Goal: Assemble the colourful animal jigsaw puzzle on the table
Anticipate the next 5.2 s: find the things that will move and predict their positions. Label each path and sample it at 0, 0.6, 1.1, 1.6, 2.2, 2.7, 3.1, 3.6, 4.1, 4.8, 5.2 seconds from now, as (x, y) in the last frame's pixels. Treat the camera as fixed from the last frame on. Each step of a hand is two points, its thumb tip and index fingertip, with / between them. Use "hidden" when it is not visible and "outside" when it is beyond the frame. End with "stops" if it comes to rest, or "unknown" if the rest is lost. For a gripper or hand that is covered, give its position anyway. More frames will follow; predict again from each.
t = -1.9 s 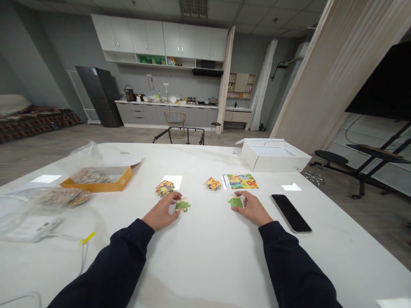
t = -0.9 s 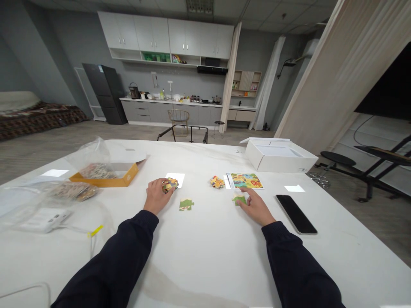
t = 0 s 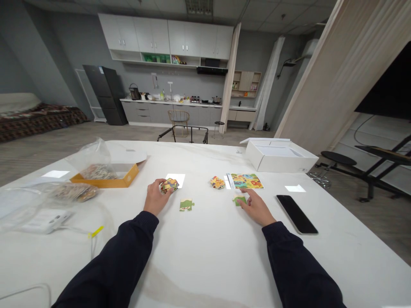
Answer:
tree trunk and orange puzzle piece: (170, 183) (170, 183) (208, 218) (185, 220) stops
green and brown tree puzzle piece: hidden hidden (169, 185) (169, 185) (169, 185) (169, 185) (169, 185) (171, 184) (175, 184) (246, 214) (246, 214)
left hand: (171, 189)/(166, 182) (171, 189)/(167, 182) (207, 228)/(210, 207) (188, 230)/(189, 219) (184, 225)/(188, 220) (183, 223)/(188, 218) (183, 222)/(188, 217) (173, 194)/(172, 189) (182, 190)/(178, 183) (247, 220)/(250, 221) (244, 221)/(248, 222)
right hand: (240, 200)/(240, 191) (240, 199)/(241, 191) (205, 215)/(206, 215) (207, 214)/(211, 210) (209, 211)/(211, 210) (250, 189)/(251, 190) (245, 192)/(246, 192) (243, 193)/(244, 193) (243, 195)/(244, 194) (242, 201)/(241, 197) (242, 200)/(240, 198)

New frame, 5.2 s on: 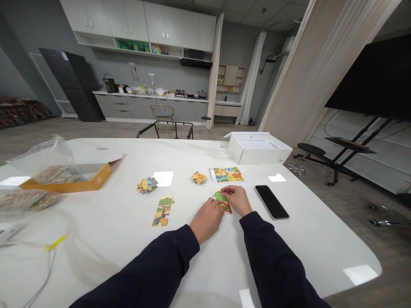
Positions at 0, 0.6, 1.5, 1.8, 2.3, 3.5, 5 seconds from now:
yellow, blue and grey puzzle piece: (148, 183) (147, 184) (153, 237) (155, 240) (158, 235) stops
yellow and orange animal puzzle piece: hidden hidden (142, 185) (142, 185) (142, 185) (144, 183) (231, 222)
left hand: (224, 214)/(228, 214) (147, 188)/(142, 182) (148, 241)/(159, 223) (155, 253)/(153, 227) (152, 247)/(156, 233) (146, 190)/(144, 183) (228, 231)/(230, 226)

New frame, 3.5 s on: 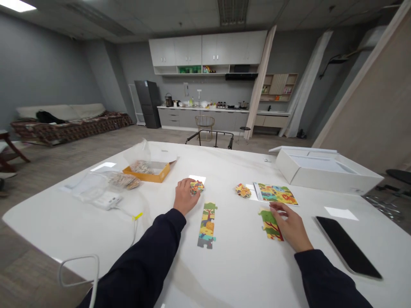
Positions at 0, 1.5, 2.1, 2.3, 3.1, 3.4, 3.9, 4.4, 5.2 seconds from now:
yellow and orange animal puzzle piece: (196, 186) (283, 251) (279, 250) stops
teal and orange corner puzzle piece: hidden (201, 188) (196, 187) (196, 186) (237, 252) (237, 254) (242, 264) (256, 278) (257, 286)
left hand: (197, 192)/(196, 185) (281, 261)/(283, 256) (197, 191)/(196, 184) (196, 191)/(195, 185) (225, 244)/(242, 235) (238, 274)/(236, 241) (238, 278)/(241, 262) outside/(265, 282) (248, 286)/(261, 276)

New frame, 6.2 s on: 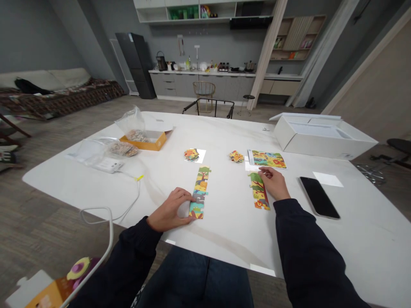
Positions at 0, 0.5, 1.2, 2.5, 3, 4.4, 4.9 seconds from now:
orange and yellow corner puzzle piece: (191, 154) (191, 154) (191, 154) (191, 152) (267, 223) (263, 217) (263, 217)
left hand: (193, 214)/(198, 202) (192, 214)/(200, 201) (191, 214)/(199, 202) (196, 156)/(191, 148) (260, 233)/(277, 229) (184, 156)/(181, 151) (194, 156)/(190, 153)

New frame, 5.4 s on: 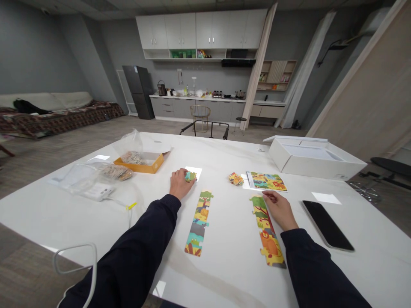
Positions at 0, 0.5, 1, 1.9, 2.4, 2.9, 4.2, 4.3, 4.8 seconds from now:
teal and green puzzle piece: (190, 176) (190, 175) (215, 238) (211, 247) stops
left hand: (194, 179)/(188, 173) (192, 179)/(186, 173) (207, 244)/(214, 226) (199, 258)/(210, 246) (202, 256)/(211, 247) (202, 257)/(213, 247) (189, 187)/(187, 179) (188, 180)/(185, 175) (190, 180)/(185, 174)

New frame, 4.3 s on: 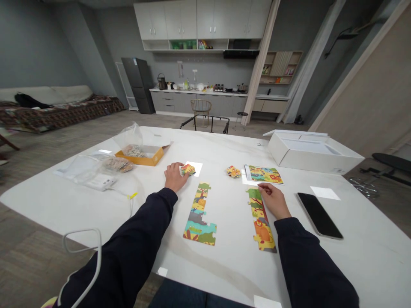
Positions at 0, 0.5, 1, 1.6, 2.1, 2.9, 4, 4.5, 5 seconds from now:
yellow puzzle piece with red leaves: (187, 169) (187, 169) (220, 203) (228, 237) (249, 237) stops
green and yellow puzzle piece: hidden hidden (189, 169) (189, 169) (189, 169) (189, 169) (189, 168) (196, 168) (223, 240)
left hand: (187, 172)/(184, 167) (188, 172)/(183, 167) (212, 207)/(214, 192) (222, 246)/(227, 230) (247, 247)/(253, 239) (245, 250)/(252, 241) (193, 170)/(186, 165) (198, 176)/(196, 167) (219, 252)/(224, 242)

